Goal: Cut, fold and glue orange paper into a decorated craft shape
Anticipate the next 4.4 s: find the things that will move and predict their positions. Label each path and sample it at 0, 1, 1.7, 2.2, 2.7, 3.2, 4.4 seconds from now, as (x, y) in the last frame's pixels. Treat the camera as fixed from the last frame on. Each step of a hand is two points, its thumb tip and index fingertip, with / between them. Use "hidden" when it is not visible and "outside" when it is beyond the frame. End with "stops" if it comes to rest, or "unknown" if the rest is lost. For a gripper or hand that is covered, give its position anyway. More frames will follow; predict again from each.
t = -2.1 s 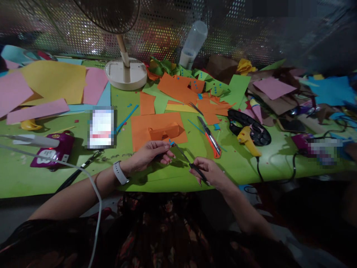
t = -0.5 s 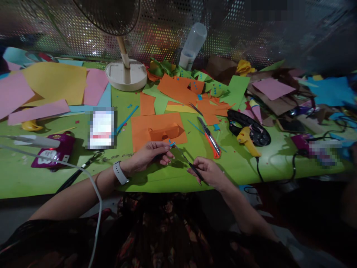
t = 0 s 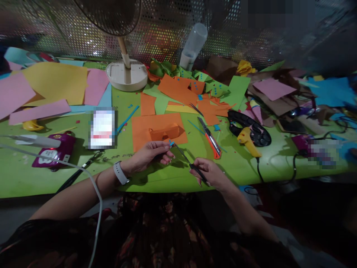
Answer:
short blue paper strip: (171, 146) (172, 147) (172, 147) (172, 147) (172, 146) (172, 147) (175, 156)
left hand: (171, 147)/(171, 150) (172, 149)/(172, 152) (172, 149)/(173, 151) (173, 149)/(172, 152) (171, 148)/(172, 150) (172, 148)/(173, 150) (175, 157)/(177, 159)

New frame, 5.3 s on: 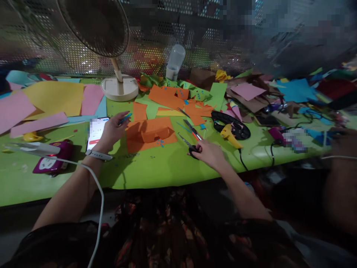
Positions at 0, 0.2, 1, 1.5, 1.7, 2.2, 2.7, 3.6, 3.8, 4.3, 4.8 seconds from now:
metal tweezers: (184, 112) (184, 112) (183, 110) (179, 129) (176, 130) (180, 138) (182, 140) (182, 140) (182, 140) (183, 142) (177, 145)
folded orange paper shape: (156, 134) (156, 134) (155, 131) (155, 130) (155, 130) (155, 129) (148, 128) stops
left hand: (131, 120)/(131, 114) (132, 124)/(132, 118) (147, 140)/(146, 137) (144, 135)/(143, 135) (143, 134)/(143, 134) (144, 138)/(142, 134) (142, 139)/(140, 136) stops
right hand: (192, 152)/(198, 151) (194, 155)/(198, 152) (184, 112)/(186, 112) (181, 123)/(182, 123) (175, 134)/(173, 132) (187, 148)/(178, 143) (226, 138)/(234, 128) (190, 146)/(193, 144) (190, 150)/(194, 148) (189, 143)/(191, 145) (182, 145)/(182, 142)

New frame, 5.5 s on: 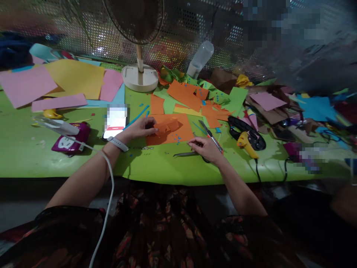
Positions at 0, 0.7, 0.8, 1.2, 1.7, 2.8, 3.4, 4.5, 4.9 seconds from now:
yellow hot glue gun: (245, 142) (245, 142) (245, 142) (244, 140) (255, 136) (176, 126) (177, 127) (180, 124) (240, 131)
folded orange paper shape: (167, 127) (167, 125) (167, 125) (167, 127) (165, 124) (161, 130) (160, 131) (162, 129) (164, 124)
right hand: (189, 144)/(187, 146) (190, 147)/(189, 149) (198, 143)/(195, 144) (238, 148)/(244, 139) (251, 142)/(255, 138) (173, 133)/(172, 132) (172, 134)/(173, 133) (175, 132)/(175, 129) (233, 136)/(240, 133)

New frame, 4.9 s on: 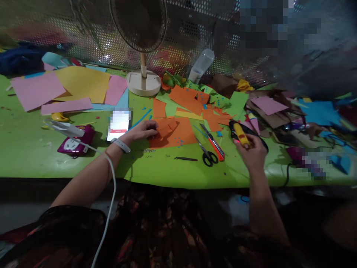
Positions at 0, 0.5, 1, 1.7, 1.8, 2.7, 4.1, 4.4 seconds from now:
metal tweezers: (186, 159) (186, 159) (185, 160) (191, 142) (190, 141) (188, 143) (170, 133) (169, 134)
yellow hot glue gun: (241, 136) (248, 144) stops
right hand: (235, 141)/(242, 138) (245, 146)/(246, 143) (183, 162)/(186, 159) (189, 141)/(187, 141) (189, 141)/(186, 141) (185, 144)/(183, 144) (169, 135)/(169, 136) (168, 136)/(169, 136)

